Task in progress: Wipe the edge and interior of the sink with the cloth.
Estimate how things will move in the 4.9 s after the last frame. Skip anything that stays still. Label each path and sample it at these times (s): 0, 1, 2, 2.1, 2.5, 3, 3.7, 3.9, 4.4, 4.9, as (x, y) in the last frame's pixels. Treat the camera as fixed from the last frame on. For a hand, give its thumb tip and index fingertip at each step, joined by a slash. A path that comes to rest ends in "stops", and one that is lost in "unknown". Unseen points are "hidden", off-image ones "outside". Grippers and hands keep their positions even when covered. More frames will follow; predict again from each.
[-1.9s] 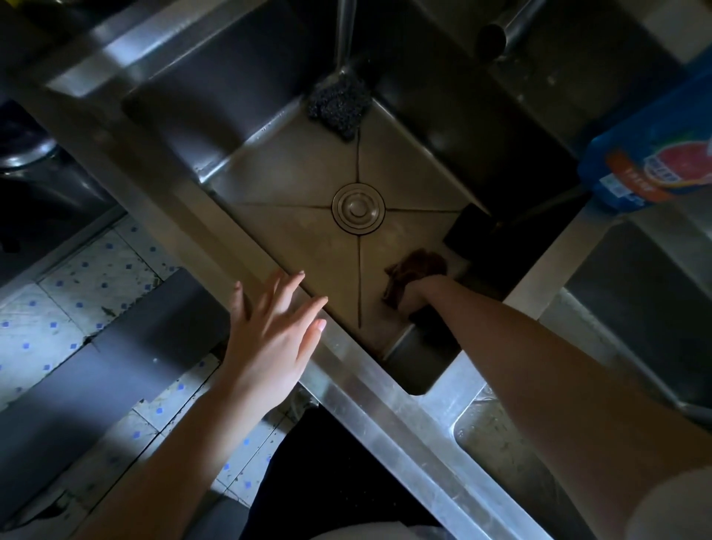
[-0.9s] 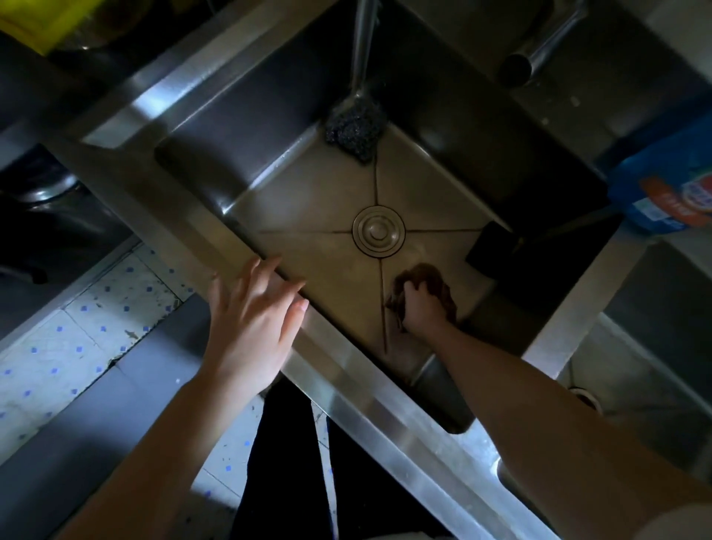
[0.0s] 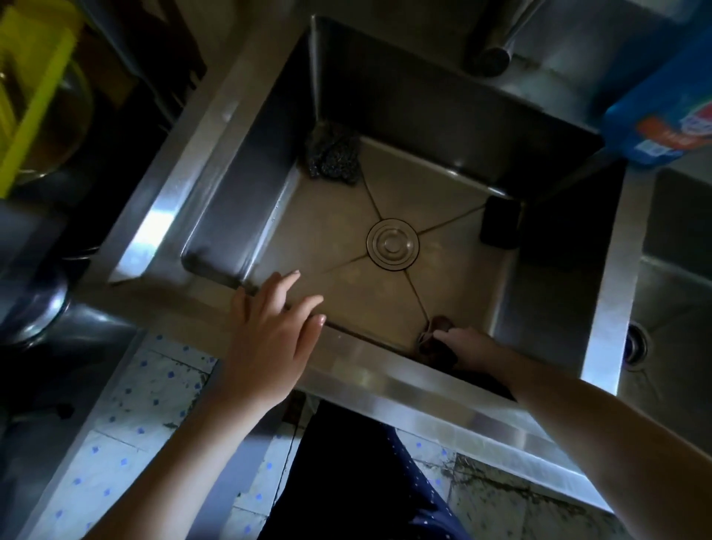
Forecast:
brown cloth: (438, 343) (436, 231) (413, 177) (398, 173) (449, 197) (367, 214) (343, 230) (312, 273) (314, 206) (326, 264)
left hand: (316, 314)/(314, 307) (327, 224)/(321, 219) (349, 83)/(355, 41) (359, 81)/(367, 40) (370, 78)/(377, 44) (310, 104)/(313, 85) (255, 151)/(260, 124) (248, 169)/(253, 139) (226, 168)/(236, 144) (231, 202)/(231, 168)
right hand: (450, 366)/(433, 338) (446, 227)/(442, 209) (400, 184)/(417, 167) (381, 182)/(394, 161) (451, 199)/(463, 193) (364, 224)/(359, 212) (338, 245)/(331, 222) (328, 296)/(297, 278) (312, 229)/(296, 198) (332, 280)/(315, 255)

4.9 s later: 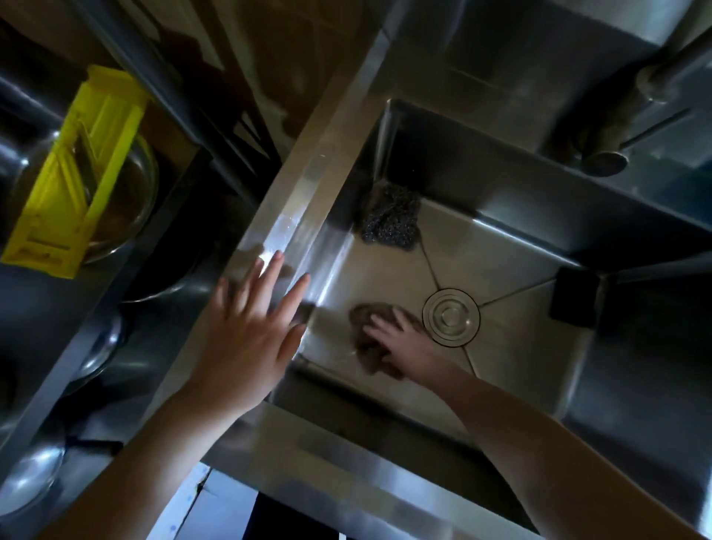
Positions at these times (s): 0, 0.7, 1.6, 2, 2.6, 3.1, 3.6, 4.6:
brown cloth: (378, 337) (460, 377) (514, 363) (498, 424) (518, 413) (448, 418) (356, 383) (341, 277)
left hand: (299, 322)/(299, 277) (358, 426)/(341, 379) (404, 471)/(380, 430) (436, 479)/(405, 427) (408, 483)/(386, 443) (354, 473)/(335, 437) (284, 410)/(275, 369) (232, 334)/(234, 304)
right hand: (384, 357)/(367, 326) (478, 392)/(453, 357) (516, 380)/(516, 362) (512, 424)/(500, 411) (537, 409)/(531, 395) (471, 429)/(456, 415) (381, 399)/(359, 378) (349, 282)/(349, 258)

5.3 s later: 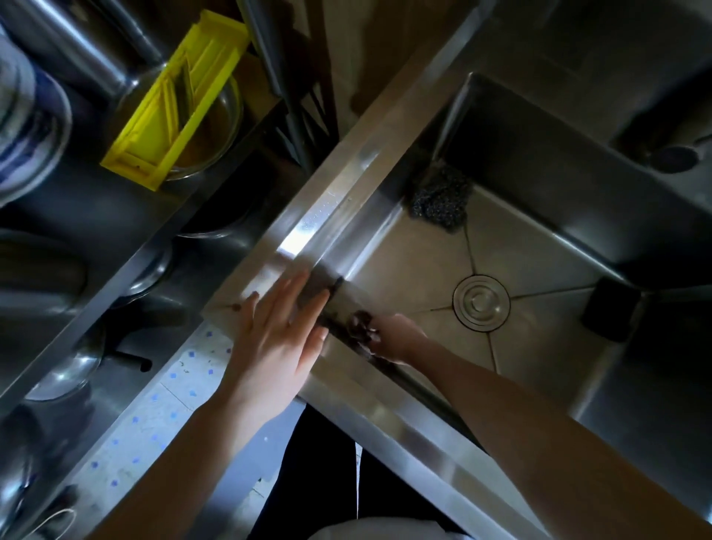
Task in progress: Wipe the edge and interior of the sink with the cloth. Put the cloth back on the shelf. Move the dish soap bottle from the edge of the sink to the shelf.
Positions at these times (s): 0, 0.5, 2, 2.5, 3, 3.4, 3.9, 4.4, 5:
brown cloth: (362, 332) (438, 380) (433, 208) outside hidden outside outside stops
left hand: (321, 328)/(317, 295) (350, 391)/(342, 365) (134, 184)/(125, 77) unknown
right hand: (365, 340)/(369, 335) (440, 404)/(444, 400) (448, 186)/(410, 162) outside unknown

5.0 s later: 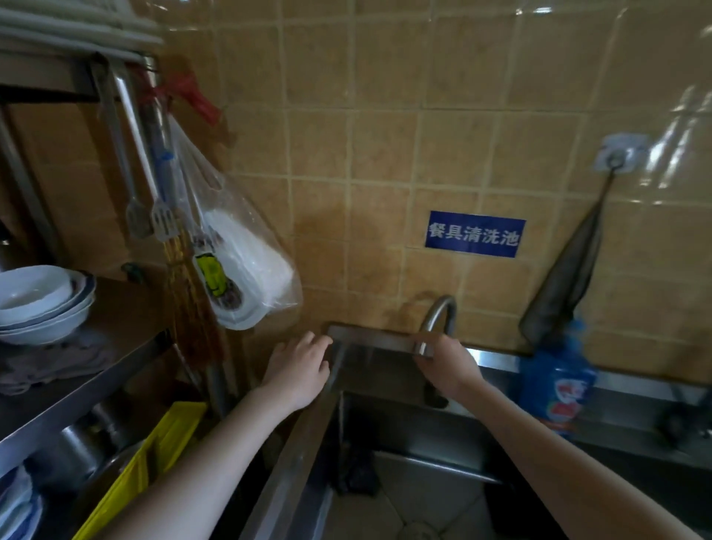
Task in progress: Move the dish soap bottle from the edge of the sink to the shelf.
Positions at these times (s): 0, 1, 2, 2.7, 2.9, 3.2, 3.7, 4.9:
blue dish soap bottle: (556, 387) (556, 387) (551, 396) (552, 398) (555, 406) (570, 395) (562, 334) (192, 307)
left hand: (329, 354)/(332, 335) (518, 371)/(520, 352) (564, 383)/(550, 345) (557, 389)/(549, 348) (560, 400)/(553, 357) (573, 386)/(563, 340) (559, 327)/(554, 275) (157, 292)/(130, 227)
right hand: (419, 354)/(410, 345) (636, 419)/(623, 394) (569, 397)/(579, 365) (564, 411)/(571, 370) (567, 418)/(576, 377) (586, 413)/(591, 369) (578, 360)/(581, 305) (216, 328)/(207, 276)

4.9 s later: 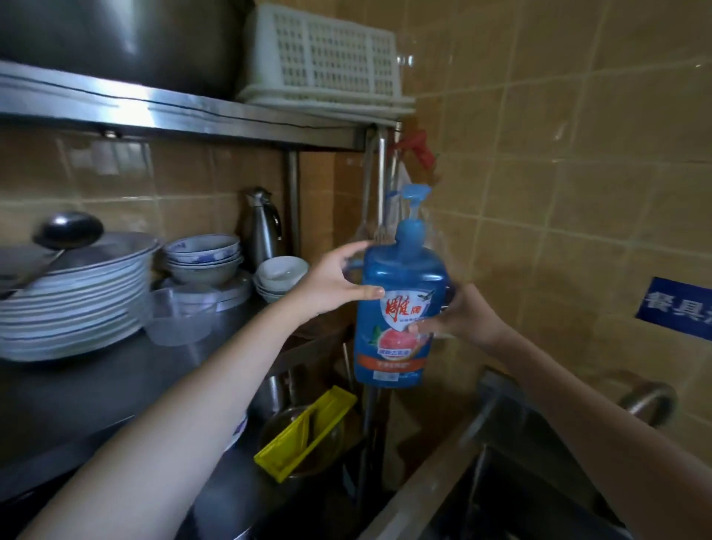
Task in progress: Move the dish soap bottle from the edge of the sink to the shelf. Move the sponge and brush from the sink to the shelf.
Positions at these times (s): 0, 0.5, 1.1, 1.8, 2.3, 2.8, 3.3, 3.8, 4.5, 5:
blue dish soap bottle: (398, 310) (247, 301) (196, 304) stops
left hand: (386, 292)/(375, 242) (222, 296)/(216, 251) (177, 297)/(161, 259) (157, 323)/(144, 295) (202, 411)/(202, 406) (345, 453)/(344, 443) (444, 499)/(439, 494) (489, 517)/(486, 511) outside/(491, 514) outside/(486, 522)
right hand: (412, 331)/(412, 289) (262, 321)/(260, 282) (217, 318)/(209, 284) (255, 341)/(252, 310) (357, 412)/(350, 388) (493, 513)/(477, 485) outside outside outside outside

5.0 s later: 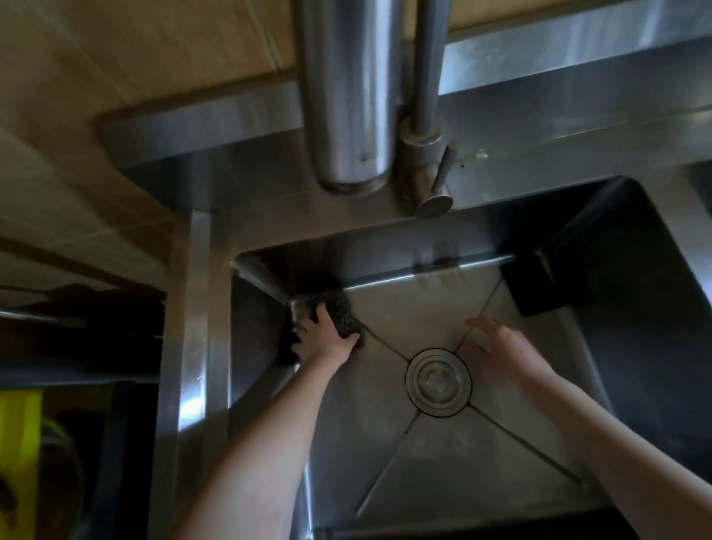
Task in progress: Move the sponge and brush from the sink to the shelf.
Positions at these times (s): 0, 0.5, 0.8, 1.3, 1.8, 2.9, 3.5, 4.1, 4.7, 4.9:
steel wool scrubber: (332, 317) (344, 322) (356, 323) (353, 338) (342, 351) outside hidden hidden hidden hidden
black sponge: (533, 284) (533, 284) (531, 276) (521, 278) (493, 304) outside hidden hidden hidden hidden
left hand: (358, 336)/(318, 305) (354, 345)/(334, 312) (369, 344)/(346, 312) (368, 355)/(343, 323) (362, 371)/(330, 338) outside unknown
right hand: (470, 348)/(466, 320) (518, 328)/(507, 307) (529, 305)/(526, 273) (518, 305)/(529, 271) (498, 332)/(495, 289) outside/(54, 508) unknown

